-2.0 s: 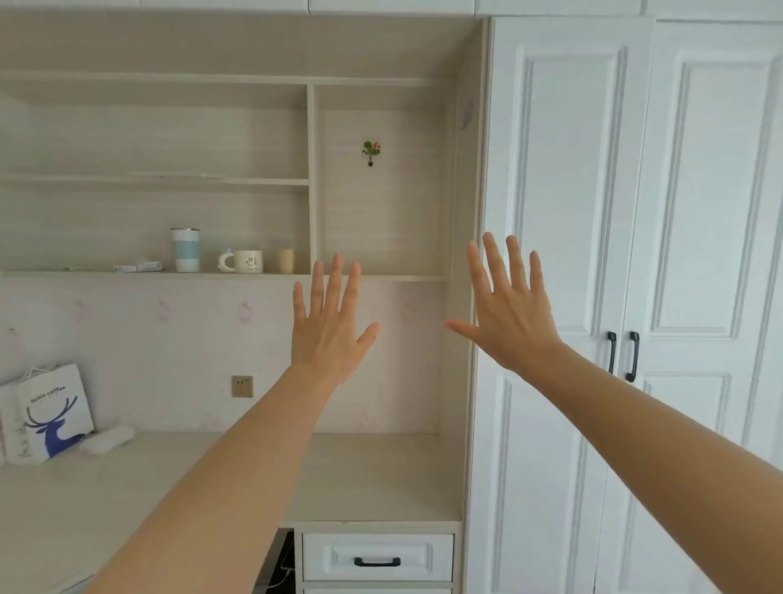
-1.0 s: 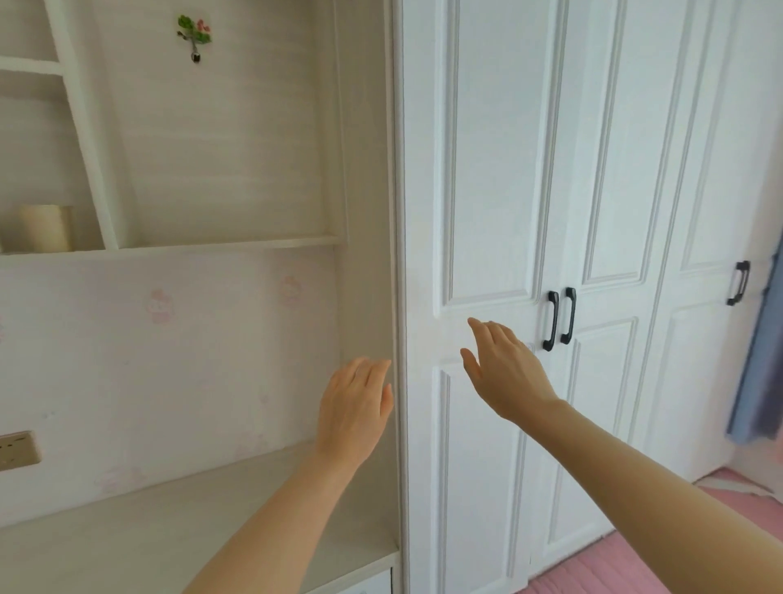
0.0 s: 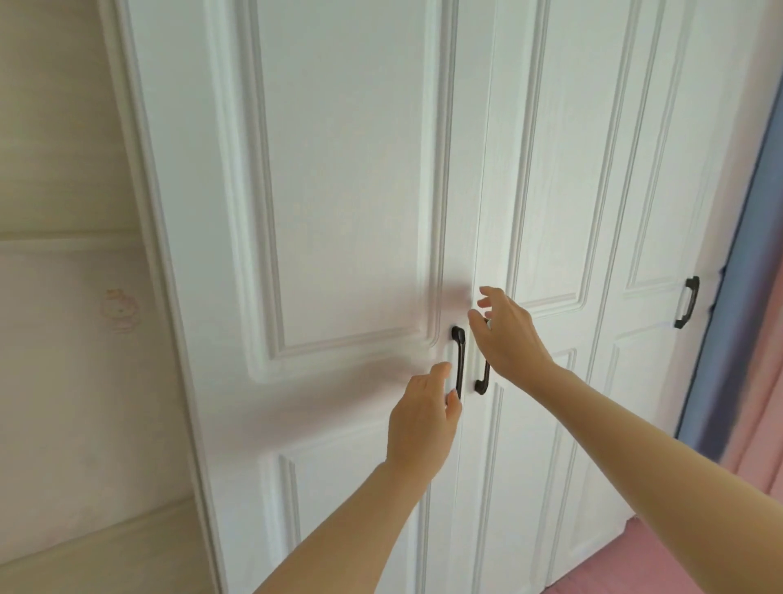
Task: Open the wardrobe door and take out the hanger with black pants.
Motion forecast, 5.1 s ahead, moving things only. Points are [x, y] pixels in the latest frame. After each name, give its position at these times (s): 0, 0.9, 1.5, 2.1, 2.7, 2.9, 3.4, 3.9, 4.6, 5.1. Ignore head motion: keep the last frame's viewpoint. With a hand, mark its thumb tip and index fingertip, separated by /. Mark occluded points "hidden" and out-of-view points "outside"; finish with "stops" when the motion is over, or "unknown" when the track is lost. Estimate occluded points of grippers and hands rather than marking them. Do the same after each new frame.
white wardrobe door with black handle: [343, 282] [336, 297] [358, 310] [343, 376] [252, 362] [239, 355] [224, 352] outside stops
left hand: [452, 390]/[450, 366] [472, 381]/[471, 368] [526, 477]/[531, 464] outside unknown
right hand: [474, 309]/[481, 290] [480, 272]/[478, 265] [556, 317]/[556, 306] outside/[558, 526] unknown

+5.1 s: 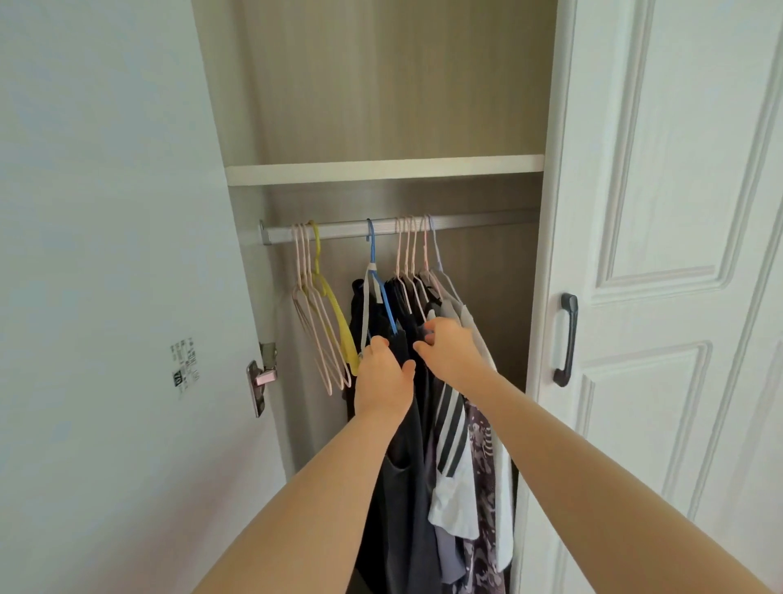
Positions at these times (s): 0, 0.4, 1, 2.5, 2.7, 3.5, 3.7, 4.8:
black drawstring pants on blue hanger: [394, 472] [387, 475] [381, 465] [396, 511] [411, 542] outside outside hidden
black top on pink hanger: [420, 410] [416, 416] [414, 419] [442, 463] [460, 504] outside hidden hidden
left hand: [411, 358]/[391, 340] [390, 343]/[375, 328] [381, 310]/[386, 319] [386, 316]/[395, 328] [396, 352]/[410, 368] unknown
right hand: [417, 341]/[425, 332] [409, 339]/[418, 330] [410, 318]/[410, 316] [443, 343]/[446, 360] [455, 373]/[455, 390] unknown

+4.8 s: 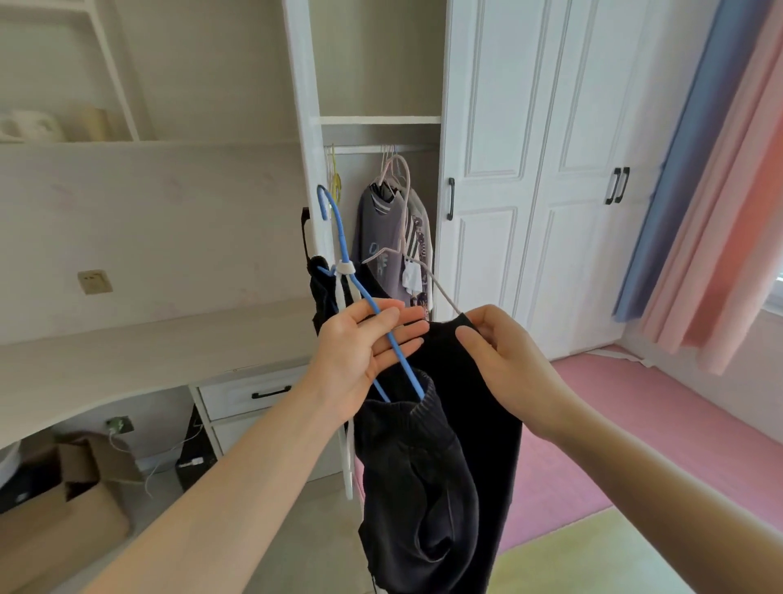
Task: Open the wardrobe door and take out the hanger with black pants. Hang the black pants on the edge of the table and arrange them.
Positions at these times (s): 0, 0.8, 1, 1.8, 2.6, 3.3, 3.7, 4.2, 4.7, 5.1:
black drawstring pants on blue hanger: [414, 490] outside outside outside outside outside outside outside outside outside
black top on pink hanger: [475, 441] [498, 560] [396, 586] outside outside outside outside outside outside outside
left hand: [395, 312]/[407, 306] [272, 354]/[256, 316] [178, 398]/[179, 364] outside outside outside outside outside outside outside
right hand: [458, 324]/[451, 327] [401, 393]/[390, 401] [329, 386]/[318, 395] outside outside outside outside outside outside outside

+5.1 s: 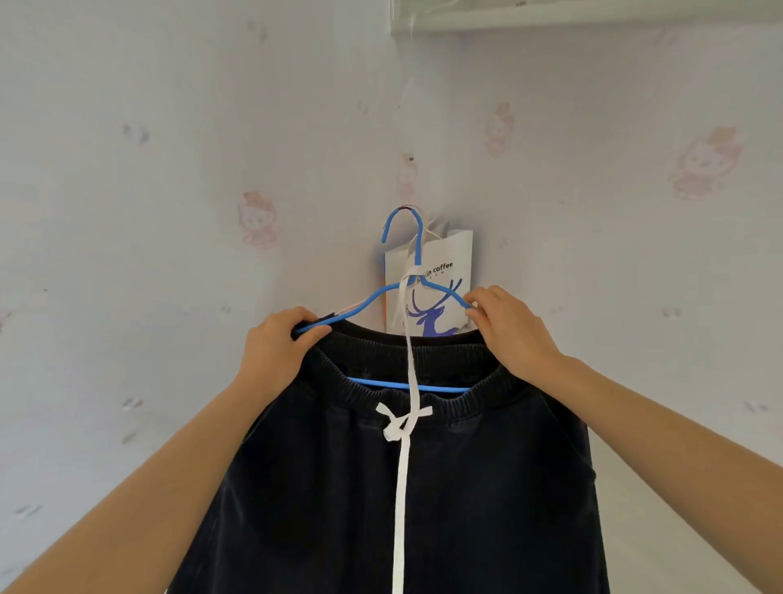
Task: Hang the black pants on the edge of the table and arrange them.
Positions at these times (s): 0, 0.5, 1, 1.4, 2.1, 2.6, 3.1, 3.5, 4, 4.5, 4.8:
black drawstring pants on blue hanger: [404, 502] [401, 499] [394, 496] [395, 509] [395, 529] [397, 551] [385, 571] stops
black top on pink hanger: [385, 340] [385, 379] [377, 376] [371, 384] [375, 389] stops
left hand: [324, 324]/[322, 329] [338, 369]/[336, 371] [334, 363]/[329, 360] [362, 413]/[352, 387] [365, 415]/[357, 387] [365, 431]/[357, 402] [368, 525]/[362, 488] outside outside unknown
right hand: [467, 305]/[465, 295] [436, 351]/[434, 347] [420, 348]/[422, 347] [420, 358]/[420, 355] [429, 377]/[426, 366] [435, 398]/[440, 379] [450, 537]/[455, 494] outside outside unknown

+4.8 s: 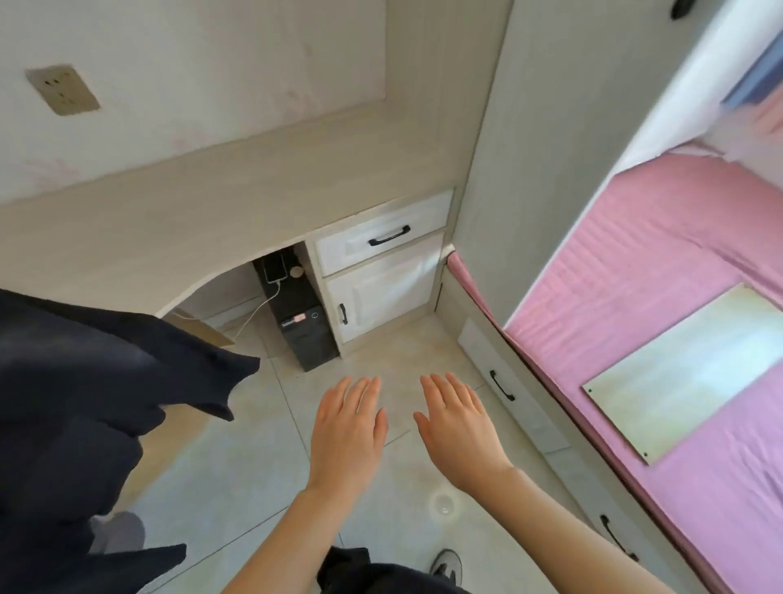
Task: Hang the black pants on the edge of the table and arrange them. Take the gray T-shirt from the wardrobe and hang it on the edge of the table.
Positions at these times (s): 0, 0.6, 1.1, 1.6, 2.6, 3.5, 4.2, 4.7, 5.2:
gray printed T-shirt on pink hanger: hidden hidden [569, 15] [569, 15] [569, 15] [546, 33] [528, 16] [544, 21] [569, 51]
white T-shirt with black stripes on pink hanger: hidden hidden [593, 16] [593, 16] [593, 16] [557, 28] [549, 19] [564, 22] [599, 37]
left hand: [382, 408]/[375, 384] [603, 410]/[587, 389] [661, 286]/[661, 269] [667, 174]/[667, 158] outside outside outside outside outside
right hand: [418, 422]/[430, 385] [634, 436]/[655, 408] [695, 311]/[713, 292] [704, 198]/[711, 184] outside outside outside outside outside

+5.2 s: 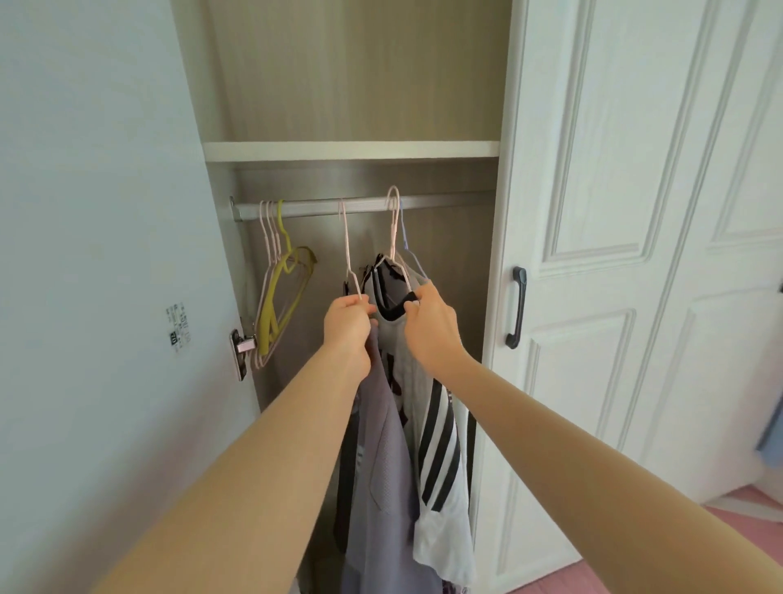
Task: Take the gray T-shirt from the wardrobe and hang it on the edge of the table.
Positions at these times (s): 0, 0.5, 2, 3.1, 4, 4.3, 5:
gray printed T-shirt on pink hanger: [379, 472] outside hidden hidden hidden hidden hidden
white T-shirt with black stripes on pink hanger: [434, 447] outside hidden hidden hidden hidden hidden
left hand: [361, 306]/[368, 301] [379, 463]/[373, 425] unknown
right hand: [414, 306]/[410, 298] [448, 452]/[448, 424] unknown

